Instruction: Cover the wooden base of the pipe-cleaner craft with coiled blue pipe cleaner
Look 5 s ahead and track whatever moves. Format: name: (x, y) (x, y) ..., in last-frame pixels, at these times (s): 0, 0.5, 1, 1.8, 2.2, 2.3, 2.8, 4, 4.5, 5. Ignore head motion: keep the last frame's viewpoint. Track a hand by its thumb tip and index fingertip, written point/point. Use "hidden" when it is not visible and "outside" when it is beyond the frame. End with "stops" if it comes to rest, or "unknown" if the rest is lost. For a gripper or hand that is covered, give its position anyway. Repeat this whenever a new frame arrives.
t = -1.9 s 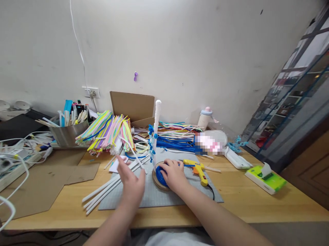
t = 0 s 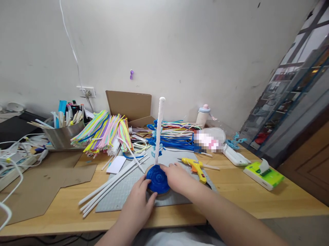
pipe-cleaner craft with round blue-coiled base and white stem: (158, 179) (161, 176) (161, 176) (161, 176) (161, 176) (161, 176) (161, 176) (165, 177) (165, 175) (164, 172)
yellow hot glue gun: (195, 167) (195, 167) (195, 167) (195, 167) (195, 167) (195, 167) (195, 167) (194, 166) (205, 161) (224, 171)
bundle of pastel pipe cleaners: (90, 128) (90, 128) (96, 124) (95, 126) (54, 112) (44, 109) (19, 121) hidden hidden hidden
long blue pipe cleaner: (98, 128) (98, 128) (105, 126) (107, 129) (78, 111) (72, 108) (54, 131) (54, 158) stops
left hand: (152, 191)/(152, 181) (132, 157)/(132, 151) (94, 138)/(82, 137) (88, 136)/(80, 139) unknown
right hand: (169, 174)/(160, 168) (174, 175)/(167, 164) (182, 177)/(174, 168) (184, 180)/(178, 173) (183, 180)/(178, 173) (183, 180)/(178, 173) (184, 179)/(178, 172) (193, 169)/(198, 166) (202, 167)/(203, 165) (217, 176)/(217, 177)

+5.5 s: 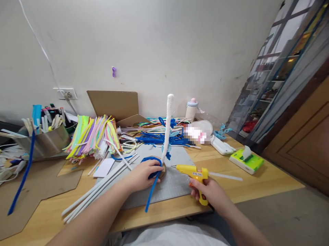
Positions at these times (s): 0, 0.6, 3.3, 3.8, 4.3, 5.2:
yellow hot glue gun: (196, 176) (184, 171) (177, 177) (176, 178) (179, 172) (184, 163)
left hand: (161, 180)/(167, 171) (158, 164)/(161, 166) (157, 164)/(161, 165) (157, 164)/(161, 165) (157, 164)/(161, 165) (159, 173)/(161, 170)
right hand: (190, 178)/(191, 186) (178, 173)/(179, 180) (173, 180)/(173, 183) (172, 180)/(171, 184) unknown

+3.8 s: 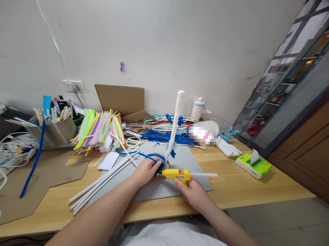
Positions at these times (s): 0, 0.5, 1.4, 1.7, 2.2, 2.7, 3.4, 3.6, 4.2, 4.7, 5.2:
yellow hot glue gun: (180, 176) (183, 171) (189, 162) (192, 165) stops
left hand: (161, 161)/(165, 163) (162, 161)/(165, 162) (163, 170)/(165, 167) (165, 177)/(168, 173) (165, 189)/(169, 186) (156, 188)/(162, 184) (150, 183)/(159, 178) (142, 185)/(157, 176) (144, 183)/(157, 177) (149, 189)/(158, 177) (150, 195)/(158, 177)

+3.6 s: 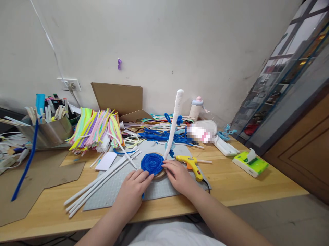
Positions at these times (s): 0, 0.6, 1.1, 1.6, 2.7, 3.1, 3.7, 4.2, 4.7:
left hand: (140, 185)/(155, 176) (142, 183)/(155, 177) (147, 189)/(157, 177) (148, 195)/(156, 177) (143, 180)/(156, 177) (152, 183)/(157, 181) (151, 182)/(155, 180) (147, 187)/(154, 177) (151, 174)/(153, 172)
right hand: (168, 170)/(161, 167) (167, 174)/(160, 168) (167, 175)/(159, 168) (167, 176)/(157, 170) (169, 169)/(163, 166) (167, 170)/(160, 168) (169, 171)/(162, 165) (166, 177)/(164, 161) (168, 177)/(168, 163)

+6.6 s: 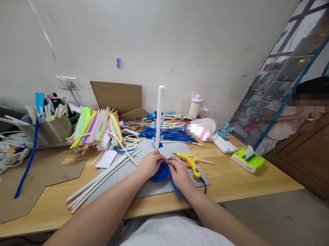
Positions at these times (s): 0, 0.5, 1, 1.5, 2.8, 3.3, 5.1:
left hand: (163, 159)/(167, 161) (158, 157)/(162, 158) (155, 165)/(163, 163) (156, 166)/(161, 164) (154, 163)/(161, 157) (131, 162)/(137, 157) (155, 166)/(158, 155)
right hand: (170, 165)/(164, 164) (169, 166)/(164, 163) (170, 166)/(164, 164) (175, 169)/(166, 162) (163, 138)/(163, 134) (162, 131)/(162, 130) (176, 112)/(176, 113)

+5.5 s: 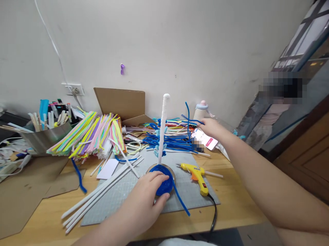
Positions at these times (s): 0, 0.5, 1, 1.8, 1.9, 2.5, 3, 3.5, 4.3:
long blue pipe cleaner: (198, 122) (207, 165) (195, 225) (194, 221) (206, 209) (243, 172) (221, 171) stops
bent blue pipe cleaner: (188, 120) (180, 150) (181, 153) stops
short blue pipe cleaner piece: hidden (194, 159) (191, 175) (187, 200) (198, 191) (211, 151) (216, 156) (205, 174) (188, 201)
left hand: (165, 194)/(170, 178) (178, 198)/(171, 168) (195, 218)/(188, 218) (180, 204)/(173, 205) (163, 187)/(158, 190) (175, 210)/(185, 205) (184, 210)/(191, 213) (183, 206)/(190, 204) (185, 202)/(185, 199)
right hand: (196, 125)/(196, 127) (200, 166)/(200, 175) (196, 229)/(194, 237) (191, 211)/(193, 218) (203, 201)/(202, 203) (218, 153)/(215, 152) (226, 165)/(219, 158) unknown

